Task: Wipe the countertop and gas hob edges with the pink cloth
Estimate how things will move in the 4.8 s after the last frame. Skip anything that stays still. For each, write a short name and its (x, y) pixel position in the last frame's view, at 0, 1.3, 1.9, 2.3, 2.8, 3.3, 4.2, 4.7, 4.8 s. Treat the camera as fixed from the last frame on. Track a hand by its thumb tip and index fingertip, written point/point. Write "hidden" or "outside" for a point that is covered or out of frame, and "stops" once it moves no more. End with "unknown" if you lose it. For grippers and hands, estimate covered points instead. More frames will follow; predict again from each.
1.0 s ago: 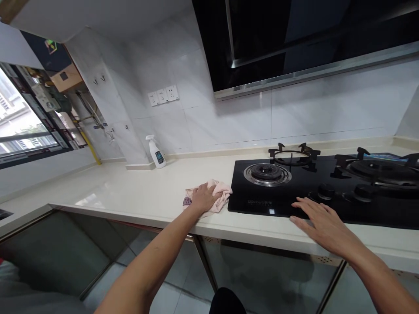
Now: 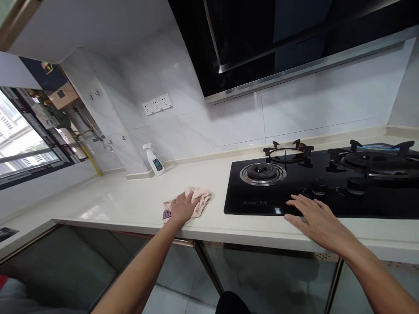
pink cloth: (189, 205) (213, 227) (251, 239) (232, 238) (177, 232) (193, 231) (252, 237) (208, 231) (208, 232)
left hand: (198, 200)/(194, 193) (221, 228)/(218, 214) (269, 258)/(259, 231) (242, 252)/(239, 228) (181, 243)/(181, 222) (202, 243)/(197, 218) (261, 257)/(261, 226) (217, 243)/(211, 215) (212, 236)/(211, 214)

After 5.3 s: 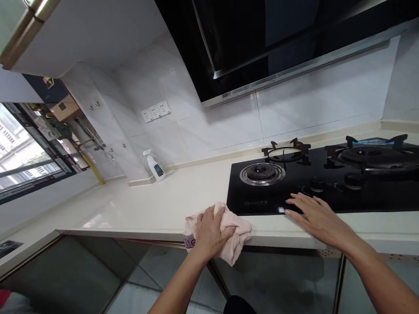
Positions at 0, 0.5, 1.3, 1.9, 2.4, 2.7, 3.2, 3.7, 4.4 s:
pink cloth: (220, 232) (229, 228) (264, 226) (263, 222) (257, 221) (248, 229) (271, 229) (331, 231) (291, 233)
left hand: (229, 226)/(225, 208) (244, 220)/(234, 205) (291, 228)/(275, 204) (278, 211)/(276, 189) (247, 177)/(250, 178) (246, 178)/(246, 180) (240, 177)/(242, 178) (251, 185)/(253, 185) (249, 182)/(250, 182)
right hand: (287, 214)/(286, 204) (287, 213)/(286, 204) (289, 212)/(286, 204) (288, 214)/(286, 204) (255, 218)/(251, 203) (245, 236)/(243, 218) (282, 245)/(271, 224) (334, 245)/(322, 221) (294, 249)/(279, 223)

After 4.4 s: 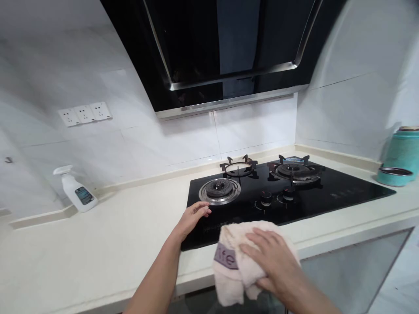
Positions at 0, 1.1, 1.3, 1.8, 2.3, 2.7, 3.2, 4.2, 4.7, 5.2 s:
pink cloth: (251, 258) (282, 225) (281, 227) (242, 236) (232, 231) (211, 222) (217, 245) (203, 248) (213, 220) (210, 220)
left hand: (209, 207)/(209, 205) (215, 215)/(216, 213) (206, 202)/(209, 203) (195, 211)/(195, 206) (197, 210)/(195, 206) (192, 208)/(194, 207) (188, 211)/(192, 206) (191, 203)/(193, 205) (192, 199)/(194, 203) (197, 202)/(199, 198)
right hand: (254, 278)/(240, 249) (266, 212)/(268, 205) (266, 214)/(267, 207) (231, 235)/(223, 222) (215, 220)/(217, 209) (193, 220)/(196, 210) (203, 253)/(198, 228) (194, 262)/(181, 245) (202, 215)/(201, 207) (202, 214)/(200, 204)

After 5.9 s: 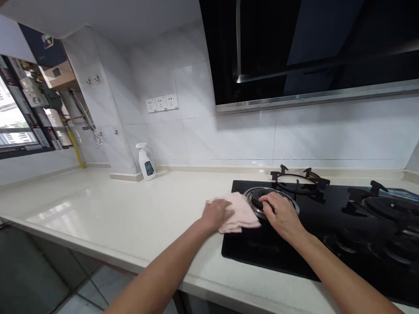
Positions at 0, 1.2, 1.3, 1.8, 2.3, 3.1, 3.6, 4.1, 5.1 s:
pink cloth: (234, 214) (212, 237) (215, 220) (196, 197) (163, 220) (178, 244) (147, 248) (202, 283) (233, 295)
left hand: (232, 211)/(231, 206) (220, 236)/(221, 222) (225, 218)/(224, 208) (203, 193)/(201, 189) (172, 217)/(171, 209) (182, 240)/(184, 227) (149, 247)/(152, 236) (209, 285)/(209, 262) (247, 299)/(244, 279)
right hand: (265, 203)/(259, 204) (250, 223)/(244, 226) (249, 225)/(243, 228) (253, 230)/(247, 235) (250, 230)/(244, 235) (253, 227)/(247, 230) (253, 225)/(248, 229) (253, 220)/(247, 222) (256, 219)/(249, 220)

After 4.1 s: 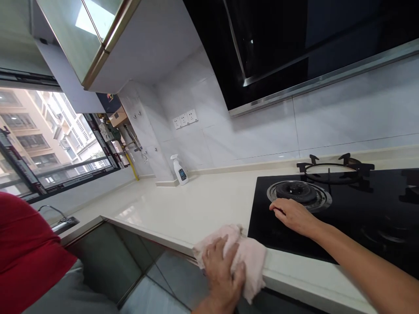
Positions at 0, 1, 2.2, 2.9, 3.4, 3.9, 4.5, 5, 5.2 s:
pink cloth: (232, 259) (259, 271) (259, 228) (283, 250) (289, 233) (361, 261) (270, 252) (263, 226) (260, 247)
left hand: (238, 261)/(237, 244) (272, 274)/(269, 259) (256, 199)/(257, 193) (264, 207)/(266, 206) (263, 207)/(267, 206) (253, 244)/(254, 227) (242, 229)/(246, 220) (238, 225)/(236, 210) (235, 225)/(241, 217)
right hand: (276, 211)/(271, 213) (279, 209)/(273, 211) (269, 218)/(273, 215) (288, 238)/(287, 233) (271, 233)/(271, 220) (344, 253)/(343, 239) (258, 232)/(262, 231) (244, 226)/(244, 215) (242, 247)/(237, 229)

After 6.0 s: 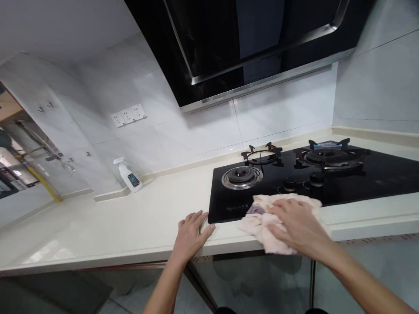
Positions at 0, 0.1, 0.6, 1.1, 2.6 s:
pink cloth: (280, 222) (265, 227) (274, 225) (324, 218) (229, 239)
right hand: (271, 225)/(268, 215) (254, 231)/(250, 220) (270, 226)/(266, 218) (303, 218)/(307, 213) (219, 259)/(216, 235)

